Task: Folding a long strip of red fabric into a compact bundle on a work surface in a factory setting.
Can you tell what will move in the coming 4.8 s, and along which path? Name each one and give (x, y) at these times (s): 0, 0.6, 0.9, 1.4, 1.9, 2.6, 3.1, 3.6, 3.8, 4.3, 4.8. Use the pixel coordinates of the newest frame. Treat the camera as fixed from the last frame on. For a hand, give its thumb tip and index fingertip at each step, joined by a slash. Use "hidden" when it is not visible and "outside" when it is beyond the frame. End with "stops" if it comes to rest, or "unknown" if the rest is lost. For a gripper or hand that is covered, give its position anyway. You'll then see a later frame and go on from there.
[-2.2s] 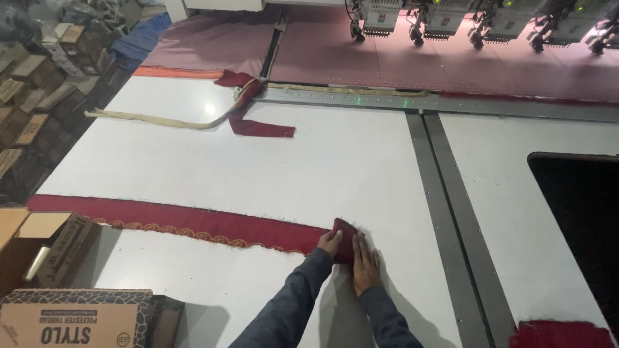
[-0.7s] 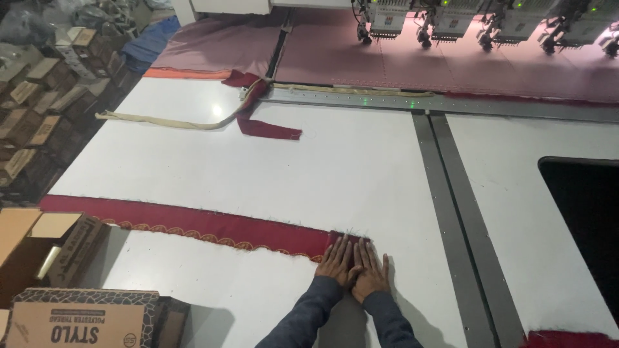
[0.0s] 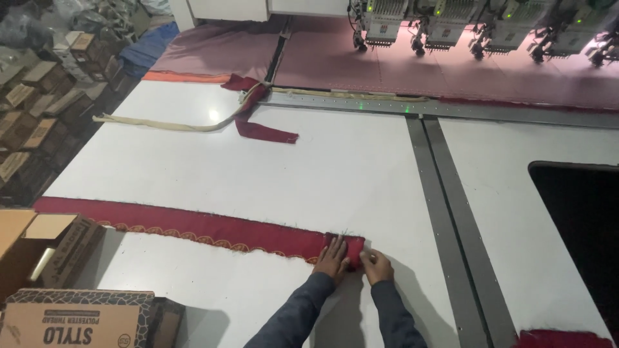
left hand: (349, 258)/(346, 240) (345, 270)/(357, 246) (365, 269)/(368, 246) (371, 271)/(370, 250) (378, 249)/(360, 234) (351, 248)/(349, 239) (347, 251)/(344, 241) (339, 253)/(337, 249) (339, 251)/(335, 248) (351, 261)/(347, 243) (353, 266)/(340, 240)
right hand: (361, 253)/(369, 249) (363, 258)/(368, 255) (369, 259)/(378, 248) (384, 259)/(385, 260) (380, 254)/(378, 244) (350, 276)/(367, 246) (352, 277)/(357, 249) (361, 279)/(351, 246) (361, 278)/(348, 247) (341, 275)/(350, 248) (345, 273)/(352, 248)

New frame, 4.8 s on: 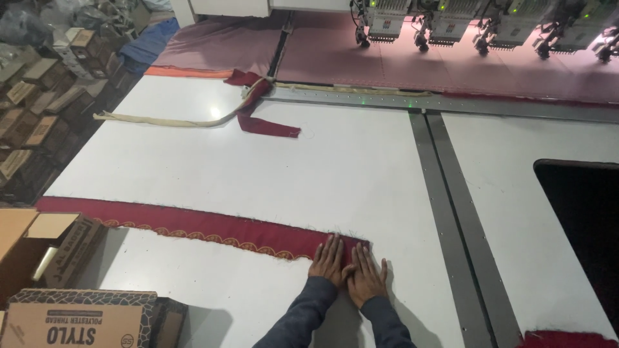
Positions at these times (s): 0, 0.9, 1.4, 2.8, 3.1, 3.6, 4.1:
left hand: (355, 265)/(341, 239) (350, 266)/(344, 240) (344, 262)/(341, 239) (361, 242)/(353, 236) (352, 245)/(349, 242) (350, 250)/(352, 246) (344, 254)/(334, 240)
right hand: (347, 272)/(354, 247) (347, 267)/(356, 244) (352, 264)/(360, 245) (373, 248)/(372, 242) (347, 274)/(354, 244) (360, 281)/(352, 247) (350, 276)/(351, 247)

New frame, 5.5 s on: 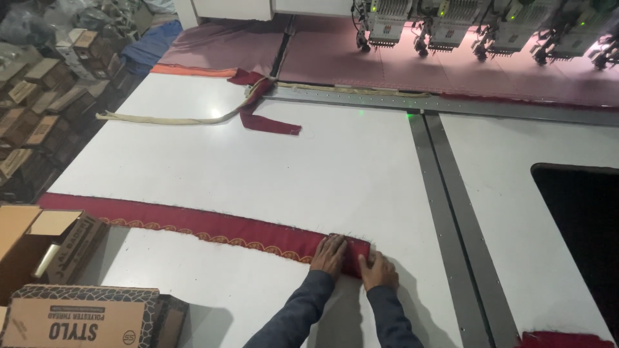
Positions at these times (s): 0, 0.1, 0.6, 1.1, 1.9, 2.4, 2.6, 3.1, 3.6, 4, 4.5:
left hand: (341, 253)/(346, 240) (339, 254)/(347, 244) (357, 260)/(357, 246) (368, 249)/(357, 244) (341, 251)/(342, 251) (343, 252)/(344, 254) (339, 252)/(337, 251) (349, 262)/(342, 239) (344, 263)/(342, 239) stops
right hand: (359, 256)/(373, 256) (357, 259)/(368, 256) (372, 254)/(377, 257) (377, 249)/(368, 245) (358, 284)/(352, 249) (362, 286)/(354, 250) (361, 289)/(350, 248) (346, 278)/(350, 250) (342, 264)/(349, 243) (346, 264)/(352, 241) (352, 261)/(373, 250)

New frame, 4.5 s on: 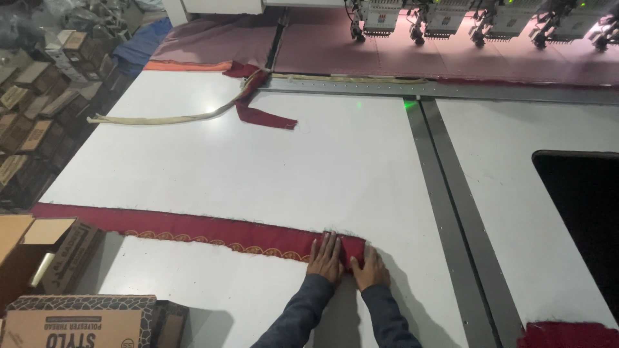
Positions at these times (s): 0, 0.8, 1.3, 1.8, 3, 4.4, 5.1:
left hand: (339, 262)/(339, 237) (350, 267)/(347, 238) (369, 253)/(349, 231) (351, 250)/(343, 251) (325, 246)/(318, 228) (342, 261)/(335, 237) (339, 263)/(349, 241)
right hand: (352, 258)/(373, 245) (362, 253)/(368, 251) (383, 239)/(367, 240) (358, 253)/(360, 235) (339, 270)/(341, 241) (353, 250)/(366, 245) (366, 249)/(369, 248)

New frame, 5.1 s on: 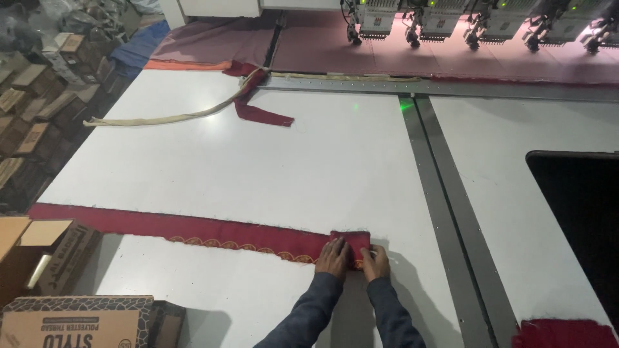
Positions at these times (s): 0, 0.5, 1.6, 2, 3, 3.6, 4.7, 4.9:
left hand: (337, 263)/(347, 241) (368, 248)/(358, 238) (336, 247)/(328, 240) (338, 252)/(334, 231) (343, 258)/(332, 236) (338, 259)/(331, 236) (352, 277)/(357, 245) (364, 261)/(359, 243)
right hand: (363, 248)/(366, 247) (375, 246)/(367, 238) (335, 266)/(338, 241) (334, 279)/(333, 246) (350, 257)/(359, 239) (357, 256)/(363, 252) (369, 248)/(374, 244) (369, 247)/(374, 244)

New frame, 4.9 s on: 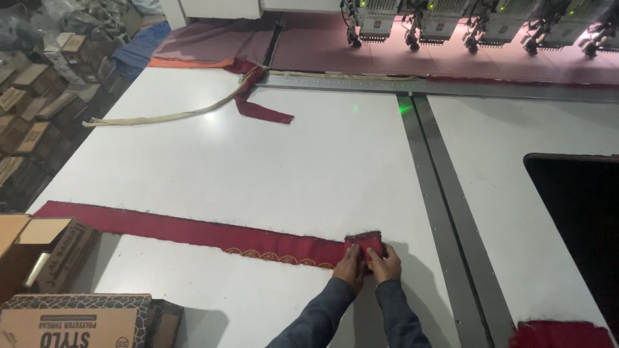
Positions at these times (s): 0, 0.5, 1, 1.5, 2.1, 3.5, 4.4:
left hand: (363, 263)/(359, 244) (353, 250)/(345, 248) (337, 256)/(334, 260) (322, 252)/(307, 236) (336, 264)/(335, 244) (354, 250)/(346, 236) (331, 258)/(330, 255)
right hand: (369, 249)/(373, 245) (365, 244)/(357, 240) (347, 286)/(339, 245) (327, 277)/(337, 247) (357, 270)/(350, 244) (366, 245)/(360, 250) (335, 281)/(334, 248)

